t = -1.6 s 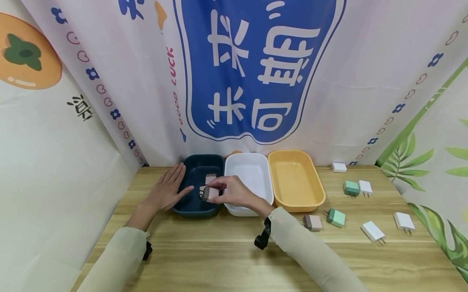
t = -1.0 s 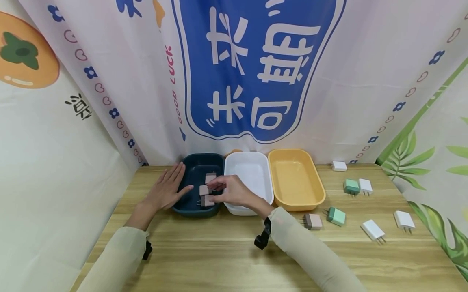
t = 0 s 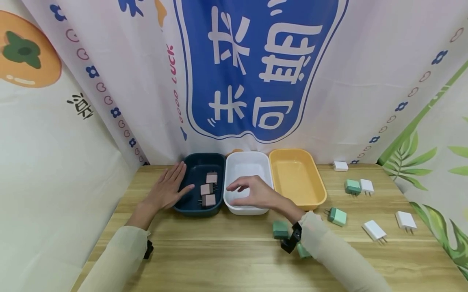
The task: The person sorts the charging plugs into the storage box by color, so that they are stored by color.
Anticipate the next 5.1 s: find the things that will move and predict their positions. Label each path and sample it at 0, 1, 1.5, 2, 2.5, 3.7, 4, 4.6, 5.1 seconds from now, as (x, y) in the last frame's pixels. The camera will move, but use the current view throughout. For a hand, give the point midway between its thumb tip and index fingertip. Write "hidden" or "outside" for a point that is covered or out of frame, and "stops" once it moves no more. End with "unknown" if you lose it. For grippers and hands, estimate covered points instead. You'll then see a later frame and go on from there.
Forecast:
right hand: (223, 196) (261, 205) (282, 209) (296, 214) (304, 220) (306, 222) (305, 222) (304, 225) (304, 227)

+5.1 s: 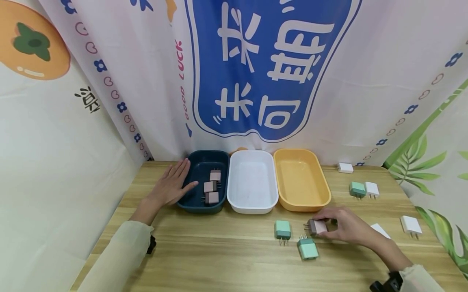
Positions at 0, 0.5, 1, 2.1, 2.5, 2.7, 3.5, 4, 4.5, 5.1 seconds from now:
pink charging plug: (317, 227) (312, 227) (301, 222) (271, 211) (260, 208) (255, 206) (238, 200) (230, 198) (222, 195) (215, 194)
right hand: (307, 227) (303, 227) (291, 223) (263, 212) (252, 209) (247, 207) (230, 201) (221, 198) (213, 196) (206, 194)

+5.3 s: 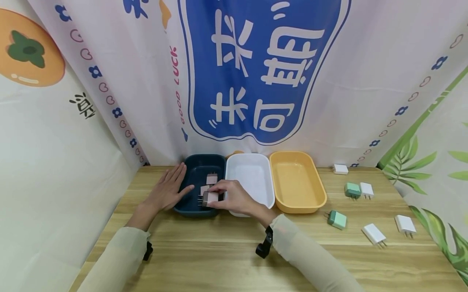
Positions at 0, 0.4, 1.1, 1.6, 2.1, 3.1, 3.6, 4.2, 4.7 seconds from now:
pink charging plug: (211, 198) (210, 200) (201, 206) (201, 206) (201, 206) hidden hidden hidden hidden
right hand: (202, 197) (200, 199) (208, 201) (221, 203) (234, 207) (258, 219) (267, 222) (271, 229) (271, 232)

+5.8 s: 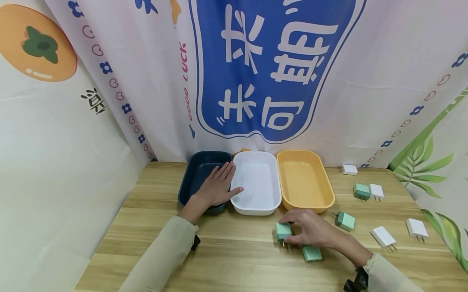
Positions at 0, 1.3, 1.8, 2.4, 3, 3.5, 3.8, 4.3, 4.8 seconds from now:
green charging plug: (284, 231) (273, 209) (268, 195) (265, 182) (268, 174) (267, 171) (266, 169) (263, 176) (263, 176)
right hand: (274, 231) (265, 210) (260, 196) (258, 183) (260, 174) (259, 171) stops

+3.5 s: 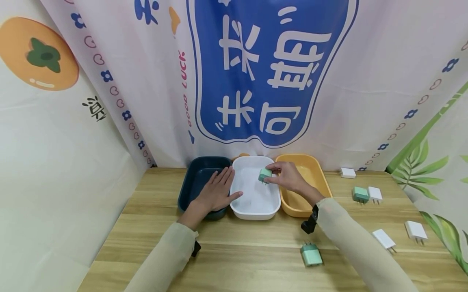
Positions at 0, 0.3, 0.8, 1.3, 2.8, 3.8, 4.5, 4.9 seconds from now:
right hand: (258, 175) (258, 174) (259, 172) (261, 175) (274, 200) (291, 236) (298, 248) (299, 252)

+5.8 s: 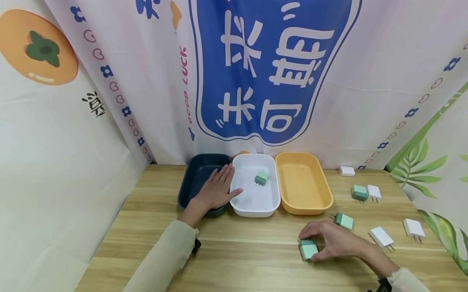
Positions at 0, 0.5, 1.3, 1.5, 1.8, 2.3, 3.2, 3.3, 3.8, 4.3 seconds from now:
green charging plug: (309, 250) (307, 247) (300, 238) (297, 233) (292, 225) (284, 211) (273, 192) (272, 191) (270, 188) (270, 186)
right hand: (297, 249) (295, 247) (288, 236) (286, 232) (282, 224) (275, 210) (263, 192) (263, 191) (261, 188) (261, 186)

